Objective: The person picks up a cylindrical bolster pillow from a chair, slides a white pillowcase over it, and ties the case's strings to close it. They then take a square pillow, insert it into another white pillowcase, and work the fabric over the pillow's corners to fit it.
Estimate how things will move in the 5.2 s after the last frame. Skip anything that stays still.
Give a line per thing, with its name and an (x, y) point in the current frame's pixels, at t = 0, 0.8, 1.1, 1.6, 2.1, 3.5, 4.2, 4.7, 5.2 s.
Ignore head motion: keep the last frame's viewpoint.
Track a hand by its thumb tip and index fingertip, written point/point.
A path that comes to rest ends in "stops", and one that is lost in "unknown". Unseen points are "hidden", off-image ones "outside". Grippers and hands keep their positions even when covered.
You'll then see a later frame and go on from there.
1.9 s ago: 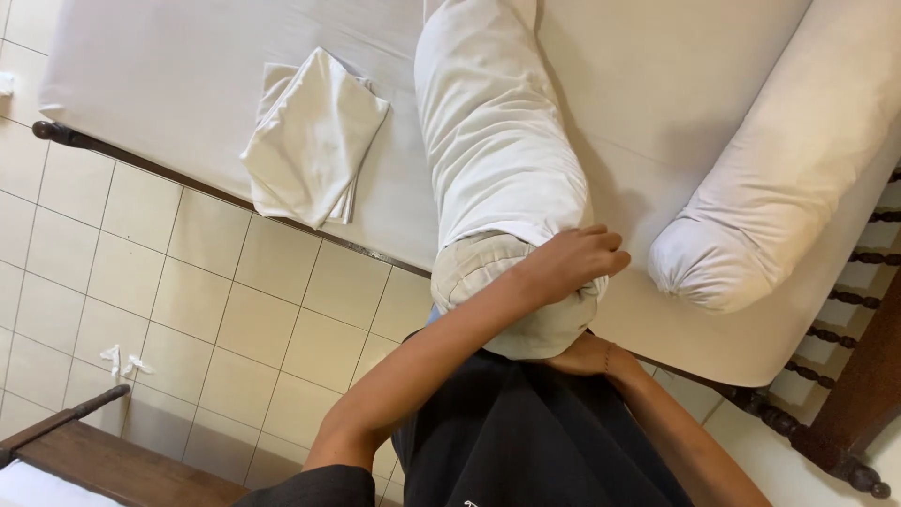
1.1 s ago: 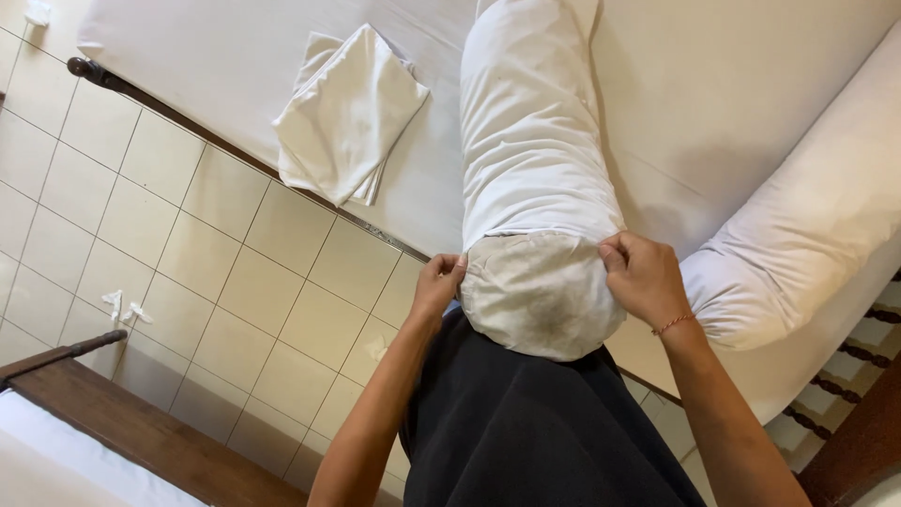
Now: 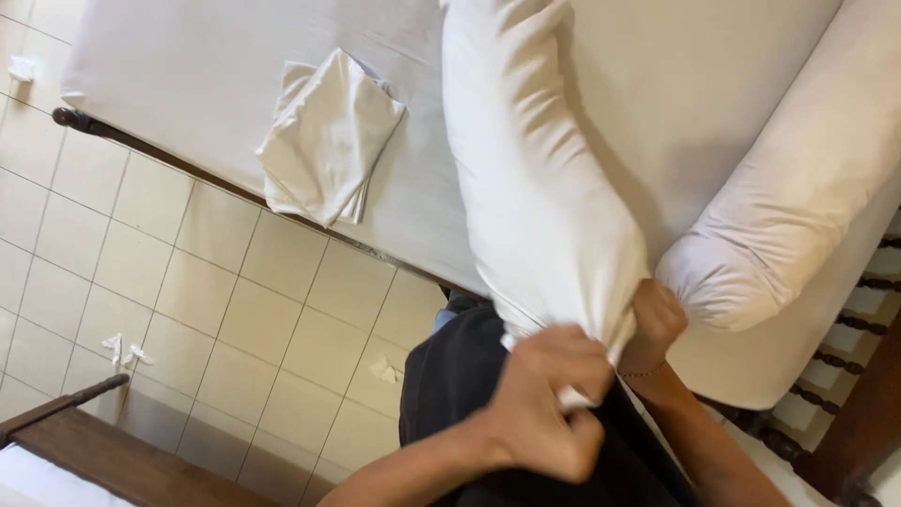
bolster pillow in white drawstring case: (542, 183) (530, 158) (529, 156) (508, 183) (469, 7) (509, 101) (462, 221) (516, 155) (530, 143)
left hand: (571, 410)/(565, 403) (564, 316)/(562, 316) (473, 207)/(477, 201) (383, 15)/(388, 6) (424, 12)/(425, 2) (419, 29)/(419, 17) outside (382, 6)/(387, 12) outside
right hand: (584, 309)/(618, 307) (661, 316)/(670, 316) (624, 323)/(625, 324) (563, 371)/(567, 374) (433, 5)/outside (608, 305)/(618, 318) unknown

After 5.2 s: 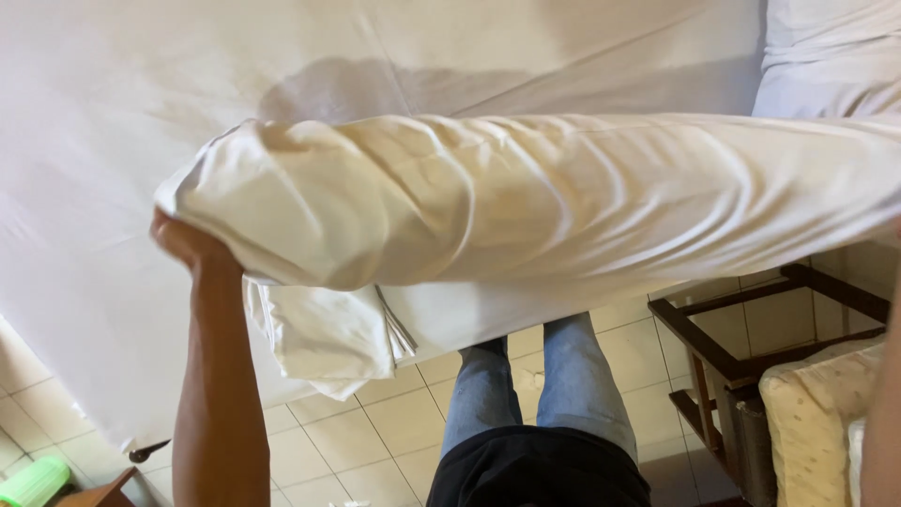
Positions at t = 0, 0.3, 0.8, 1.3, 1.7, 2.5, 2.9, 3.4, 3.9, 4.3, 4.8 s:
bolster pillow in white drawstring case: (535, 197) (524, 161) (511, 204) (500, 199) (517, 325) (630, 380) (659, 394) (678, 394) (654, 414) (649, 435) outside
left hand: (174, 208)/(189, 181) (219, 270)/(230, 251) (258, 261)/(259, 258) (223, 239)/(214, 228) (371, 410)/(371, 410) outside/(509, 495) outside outside outside outside outside
right hand: (852, 178)/(857, 188) (825, 256)/(820, 255) (768, 217)/(774, 222) (809, 271)/(833, 259) (471, 436)/(450, 437) (694, 386)/(706, 411) (731, 388)/(718, 420) (727, 415)/(712, 442) (721, 407)/(699, 435) (711, 406)/(686, 430) outside

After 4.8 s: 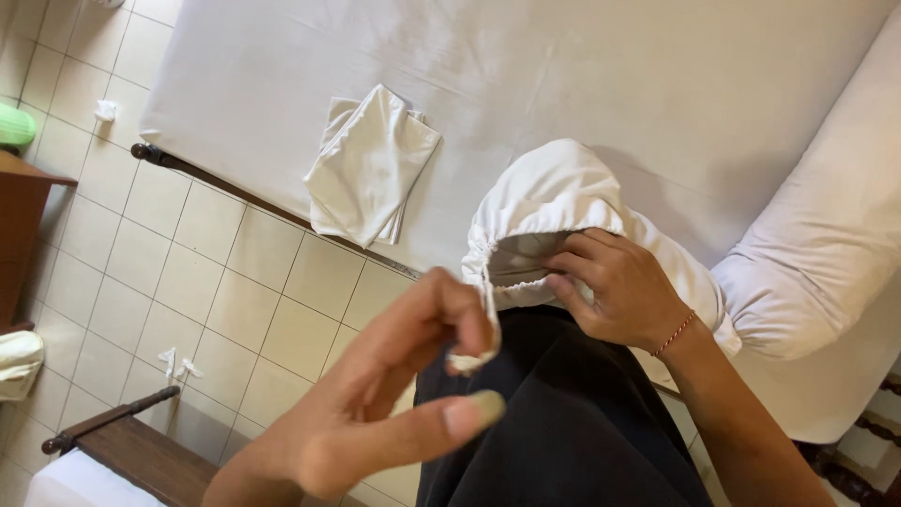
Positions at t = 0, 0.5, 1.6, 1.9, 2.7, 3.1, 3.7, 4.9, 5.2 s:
bolster pillow in white drawstring case: (591, 232) (604, 239) (663, 245) (646, 238) (471, 225) (440, 237) (440, 238) (430, 229) (438, 217)
left hand: (471, 419)/(473, 354) (499, 385)/(546, 340) (619, 289)/(642, 263) (563, 272)/(551, 234) (427, 310)/(440, 319) (406, 326)/(413, 328) (408, 329)/(417, 325) (385, 318)/(386, 318) (386, 294)/(382, 288)
right hand: (554, 281)/(553, 270) (546, 353)/(540, 356) (882, 392)/(829, 436) (811, 363)/(765, 405) (407, 240)/(414, 264) (364, 321)/(389, 303) (398, 323)/(390, 313) (388, 310)/(393, 307) (407, 283)/(412, 289)

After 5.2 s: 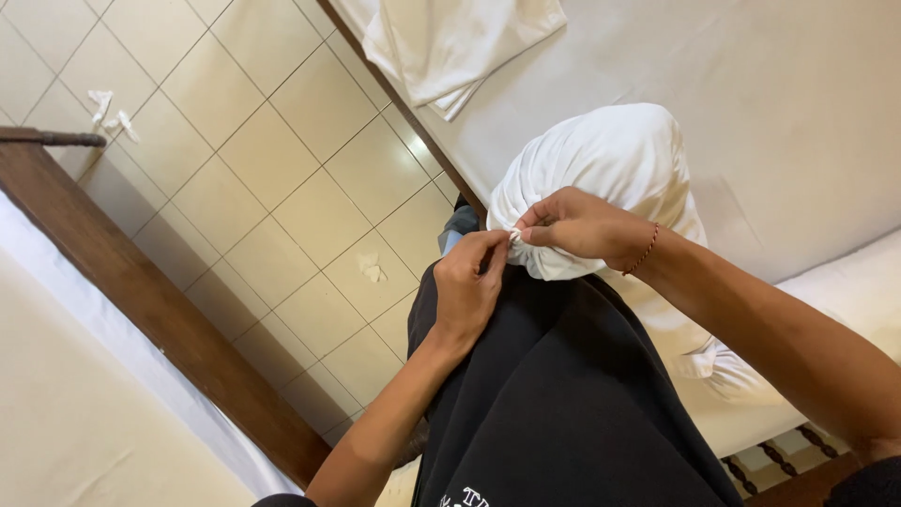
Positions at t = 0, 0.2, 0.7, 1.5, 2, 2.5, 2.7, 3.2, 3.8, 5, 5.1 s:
bolster pillow in white drawstring case: (619, 190) (632, 181) (642, 185) (639, 188) (687, 210) (693, 230) (698, 232) (690, 227) (695, 240) (687, 238) (687, 240)
left hand: (507, 243)/(505, 233) (524, 243)/(522, 224) (538, 245)/(529, 233) (549, 274)/(544, 267) (613, 194)/(575, 169) (592, 222)/(576, 218) (602, 229)/(589, 230) (584, 231)/(574, 237) (590, 240)/(578, 249) (582, 238)/(565, 244) (578, 237)/(561, 242)
right hand: (524, 238)/(519, 243) (534, 228)/(528, 233) (537, 230)/(532, 231) (549, 249)/(549, 254) (605, 257)/(611, 280) (662, 283)/(666, 262) (645, 238)/(657, 226) (621, 240)/(638, 219) (617, 241)/(622, 220) (578, 289)/(584, 270) (580, 283)/(582, 270)

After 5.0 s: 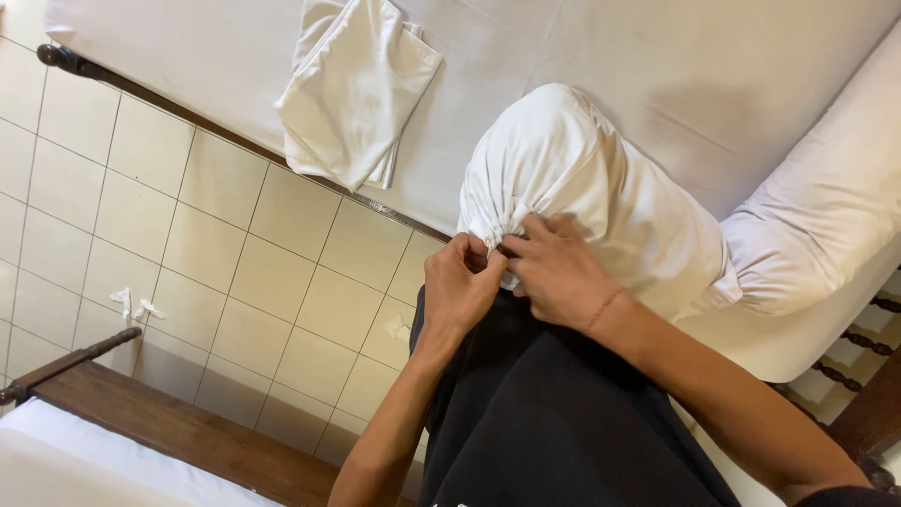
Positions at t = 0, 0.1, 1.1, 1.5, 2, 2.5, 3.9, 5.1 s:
bolster pillow in white drawstring case: (598, 200) (601, 201) (606, 196) (597, 189) (526, 174) (519, 164) (681, 213) (646, 300)
left hand: (495, 250)/(485, 262) (492, 251)/(482, 260) (477, 229)/(467, 235) (437, 168)/(431, 174) (383, 100)/(337, 98) (492, 250)/(477, 230) (751, 291)/(735, 309) (674, 363)/(668, 368)
right hand: (519, 293)/(518, 273) (522, 285)/(519, 273) (503, 250)/(503, 228) (494, 212)/(494, 184) (618, 341)/(612, 339) (626, 338)/(635, 325) (764, 369)/(765, 351) outside

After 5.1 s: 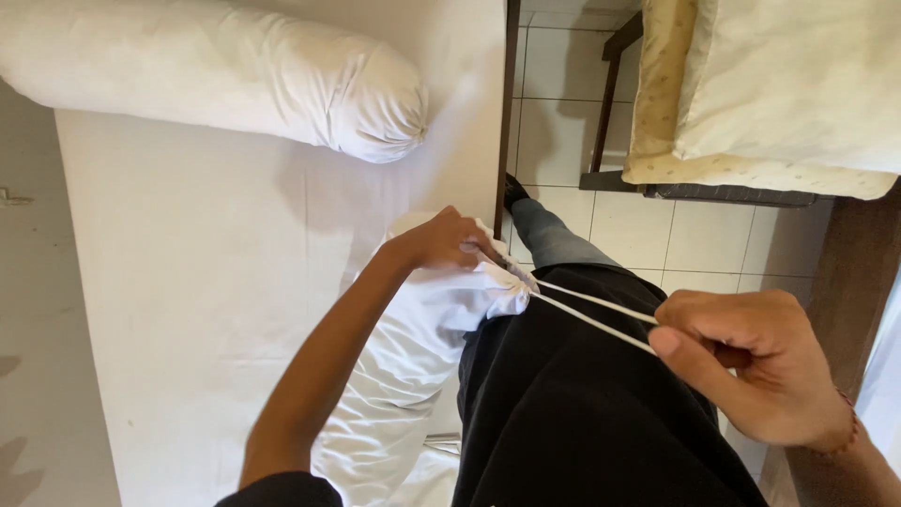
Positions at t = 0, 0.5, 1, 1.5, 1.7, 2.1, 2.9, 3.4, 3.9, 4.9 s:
bolster pillow in white drawstring case: (408, 338) (400, 352) (391, 355) (366, 342) (357, 340) (356, 344) (370, 285) (375, 276) stops
left hand: (478, 263)/(489, 254) (484, 286)/(485, 283) (475, 271)/(477, 292) (477, 277)/(480, 285) (470, 278)/(470, 255) (483, 246)/(497, 245) (521, 178)/(520, 172) (512, 167)/(512, 163) (507, 169)/(506, 164) (503, 207)/(488, 199)
right hand: (652, 352)/(680, 378) (797, 428)/(798, 431) (609, 215)/(602, 211) (483, 272)/(481, 271) (496, 271)/(494, 265) (503, 277)/(496, 270) (478, 166)/(477, 157) (501, 169)/(488, 168) (505, 168)/(494, 166) (498, 168)/(497, 166)

